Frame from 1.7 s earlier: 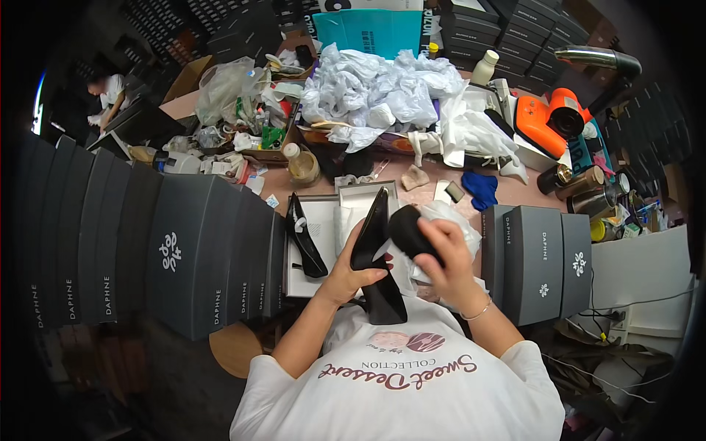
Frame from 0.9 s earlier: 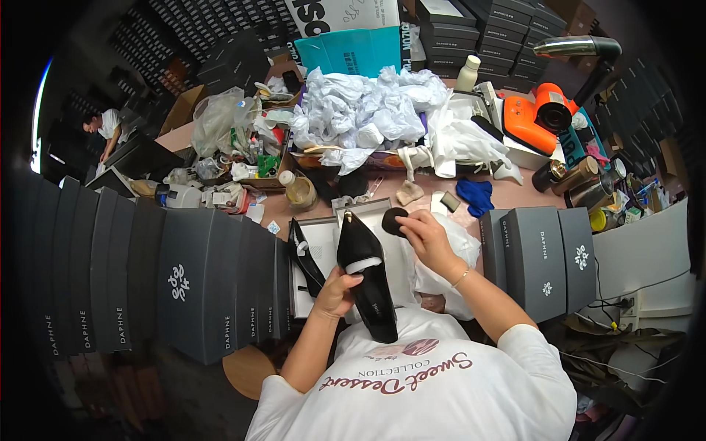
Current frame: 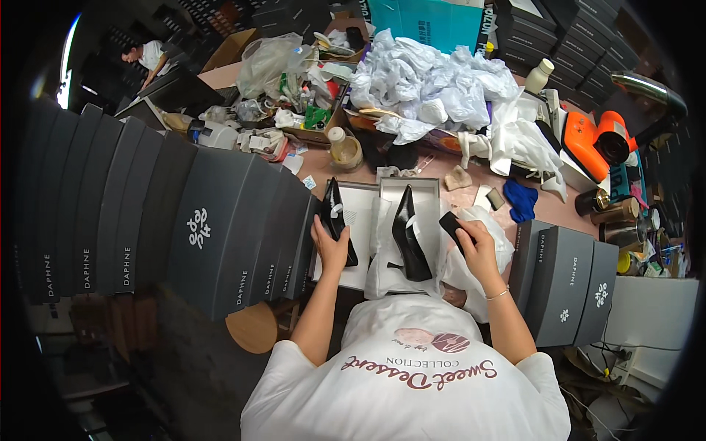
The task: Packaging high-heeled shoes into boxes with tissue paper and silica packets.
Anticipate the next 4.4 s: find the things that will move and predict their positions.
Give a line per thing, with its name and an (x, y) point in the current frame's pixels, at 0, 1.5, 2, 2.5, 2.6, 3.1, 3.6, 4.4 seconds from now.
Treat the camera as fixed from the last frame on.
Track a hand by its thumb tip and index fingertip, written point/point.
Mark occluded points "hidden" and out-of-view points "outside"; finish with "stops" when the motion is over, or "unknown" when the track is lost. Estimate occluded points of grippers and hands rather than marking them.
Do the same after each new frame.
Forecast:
black high-heeled shoe: (335, 220) (377, 246) (380, 241) (383, 267) (379, 265) (345, 225) (353, 221) (386, 272)
black polishing sponge: (453, 228) (366, 241) (376, 251) (389, 322) (385, 320) (411, 254) (421, 248) (378, 245)
left hand: (346, 229)/(312, 215) (349, 228)/(377, 234) (361, 219)/(392, 230) (359, 241)/(401, 251) (353, 256)/(400, 258) (337, 218)/(365, 224) (322, 222)/(372, 222) (391, 262)/(413, 274)
right hand: (459, 232)/(457, 222) (371, 264)/(374, 254) (380, 257)/(391, 254) (399, 321)/(388, 317) (395, 318)/(385, 315) (422, 273)/(413, 259) (429, 267)/(422, 251) (406, 272)/(387, 241)

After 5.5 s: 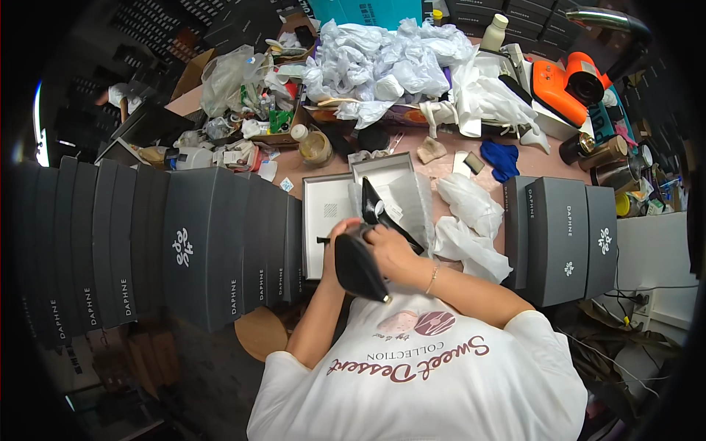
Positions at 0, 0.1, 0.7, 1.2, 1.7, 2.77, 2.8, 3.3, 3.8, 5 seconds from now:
black high-heeled shoe: (359, 262) (332, 249) (339, 216) (379, 238) (371, 247) (369, 239) (368, 235) (330, 217) (345, 231) (518, 213)
black polishing sponge: (375, 281) (377, 285) (390, 241) (375, 252) (358, 265) (375, 165) (373, 163) (362, 231) (453, 156) (467, 178)
white translucent shoe bag: (469, 201) (469, 201) (469, 201) (469, 201) (469, 201) (469, 201) (469, 201) (469, 201) (469, 201) (283, 207)
left hand: (347, 226)/(360, 221) (331, 224)/(341, 217) (332, 212)/(344, 210) (362, 214)/(373, 204) (350, 223)/(373, 225) (370, 226)/(367, 200) (368, 219)/(367, 196) (325, 199)/(336, 184) (329, 206)/(349, 202) (301, 211)/(292, 204)
right hand: (372, 255)/(364, 249) (392, 283)/(376, 280) (385, 255)/(382, 232) (395, 258)/(394, 255) (372, 278)/(362, 271) (381, 196)/(373, 181) (382, 183)/(376, 167) (375, 251)/(365, 230) (444, 169)/(457, 143) (546, 243)/(515, 231)

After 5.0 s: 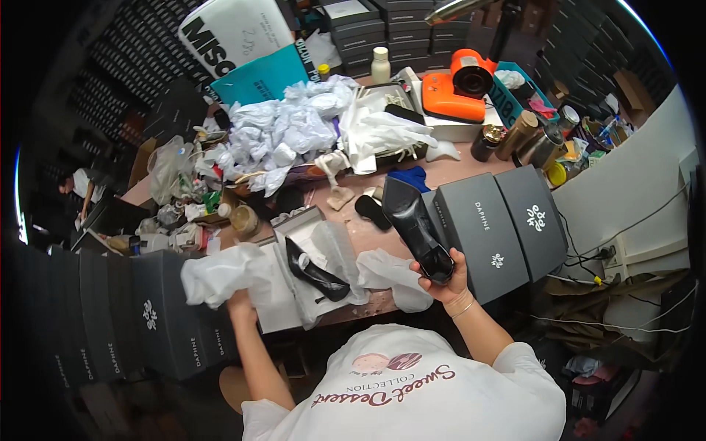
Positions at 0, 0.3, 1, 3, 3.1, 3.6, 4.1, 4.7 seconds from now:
black high-heeled shoe: (416, 228) (383, 259) (351, 294) (366, 287) (380, 286) (449, 267) (391, 271) (391, 271)
white translucent shoe bag: (226, 275) (272, 275) (271, 287) (357, 291) (372, 288) (450, 274) (391, 271) (391, 271)
white translucent shoe bag: (390, 277) (390, 277) (390, 277) (390, 277) (387, 269) (369, 232) (295, 280) (232, 315)
left hand: (240, 276)/(234, 271) (272, 297)/(269, 298) (284, 305)/(281, 303) (356, 368)/(360, 362) (374, 371)/(382, 362) (339, 239)/(342, 229) (264, 286)/(282, 276) (205, 308)/(202, 298)
right hand: (455, 246)/(419, 246) (419, 278)/(388, 276) (377, 306)/(360, 306) (360, 305)/(360, 284) (367, 310)/(391, 277) (426, 304)/(438, 278) (302, 287)/(303, 277) (332, 289)/(336, 273)

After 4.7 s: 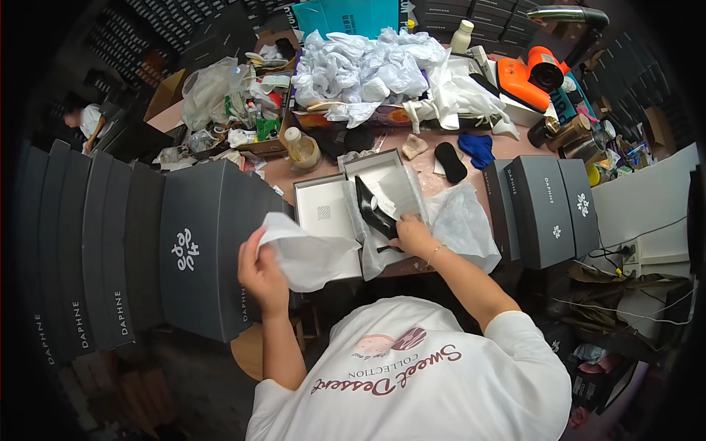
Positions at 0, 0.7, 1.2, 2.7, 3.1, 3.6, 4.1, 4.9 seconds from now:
black high-heeled shoe: (376, 213) (397, 267) (413, 260) (394, 202) (383, 221) (376, 228) hidden hidden
black high-heeled shoe: (461, 226) (461, 226) (461, 226) (461, 226) (461, 226) (461, 226) (461, 226) (406, 226)
white translucent shoe bag: (461, 226) (461, 226) (461, 226) (461, 226) (461, 226) (461, 226) (461, 226) (411, 226)
white translucent shoe bag: (306, 252) (325, 240) (331, 232) (390, 205) (378, 226) (373, 228) hidden hidden
tissue paper sheet: (400, 203) (400, 203) (400, 203) (400, 203) (371, 219) (371, 233) (409, 213) (373, 190)
left hand: (267, 242)/(264, 229) (349, 237)/(350, 223) (381, 235)/(382, 224) (365, 265)/(355, 259) (366, 264)/(366, 265) (338, 247)/(348, 243) (373, 243)/(362, 218) (405, 263)/(413, 232)
right hand: (394, 238)/(400, 222) (417, 252)/(391, 249) (438, 245)/(405, 250) (392, 228)/(393, 213) (388, 249)/(389, 230) (395, 256)/(399, 233) (434, 263)/(435, 231) (397, 310)/(381, 310)

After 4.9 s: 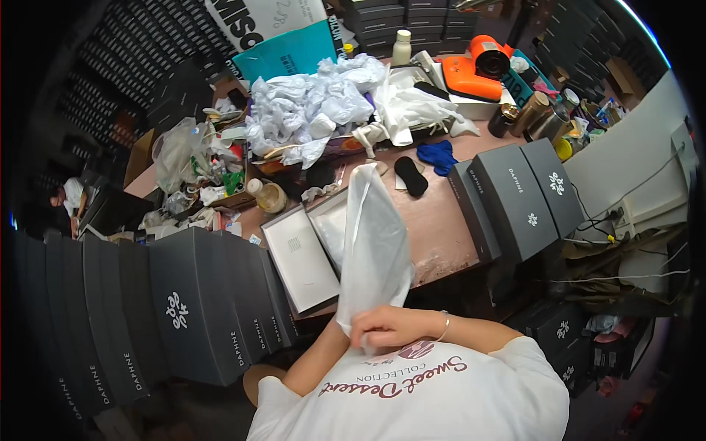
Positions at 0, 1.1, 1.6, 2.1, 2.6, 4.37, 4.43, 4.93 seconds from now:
black high-heeled shoe: (376, 251) (369, 242) (355, 247) hidden hidden hidden hidden hidden
white translucent shoe bag: (374, 254) (374, 247) (357, 251) hidden hidden hidden hidden hidden
gray shoebox lid: (300, 258) (300, 258) (300, 258) (294, 268) (365, 245) (528, 191) stops
tissue paper sheet: (333, 226) (333, 226) (392, 234) (346, 244) hidden hidden hidden hidden
gray shoebox lid: (191, 309) (191, 309) (191, 309) (191, 309) (191, 309) (210, 292) (217, 290) (357, 244)
gray shoebox base: hidden hidden hidden hidden hidden (259, 366) (269, 370) (373, 298)
left hand: (377, 288)/(381, 257) (374, 232)/(358, 236) (370, 248)/(353, 240) (324, 292)/(319, 287) (321, 289)/(326, 275) (201, 318)/(171, 291) (211, 328)/(183, 303) (332, 255)/(339, 256)
right hand: (373, 335)/(359, 338) (401, 244)/(401, 245) (431, 256)/(430, 249) (335, 286)/(325, 254) (381, 251)/(381, 238) (257, 304)/(249, 281) (265, 297)/(255, 273) (391, 230)/(385, 238)

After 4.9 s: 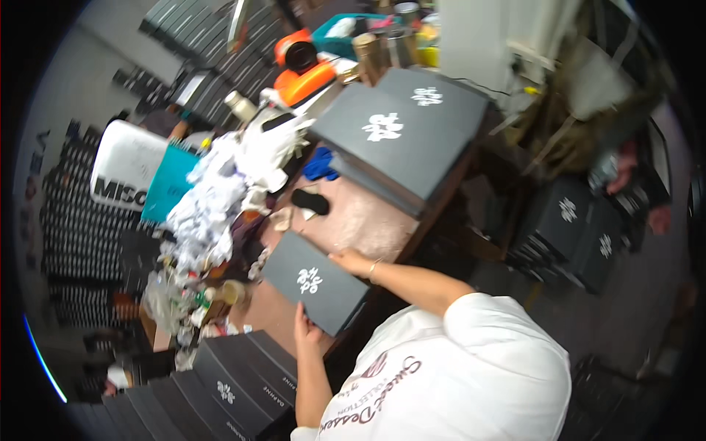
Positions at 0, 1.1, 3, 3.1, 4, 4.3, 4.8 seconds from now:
gray shoebox lid: (313, 281) (255, 331) stops
gray shoebox base: (351, 316) (300, 272) (300, 261) (301, 257) (296, 275) (284, 286) (294, 273)
black high-heeled shoe: hidden (287, 300) (264, 319) stops
shoe in white bag: hidden (283, 262) (353, 276) stops
left hand: (297, 303)/(308, 299) (280, 297)/(297, 290) (289, 299)/(297, 295) (289, 297)/(297, 295) (278, 310)/(284, 296) (270, 328)/(265, 310) (260, 310)/(269, 292)
right hand: (327, 253)/(331, 261) (292, 274)/(286, 268) (327, 245)/(318, 244) (332, 237)/(322, 237) (329, 238)/(322, 206) (324, 275)/(310, 220) (349, 270)/(326, 204)

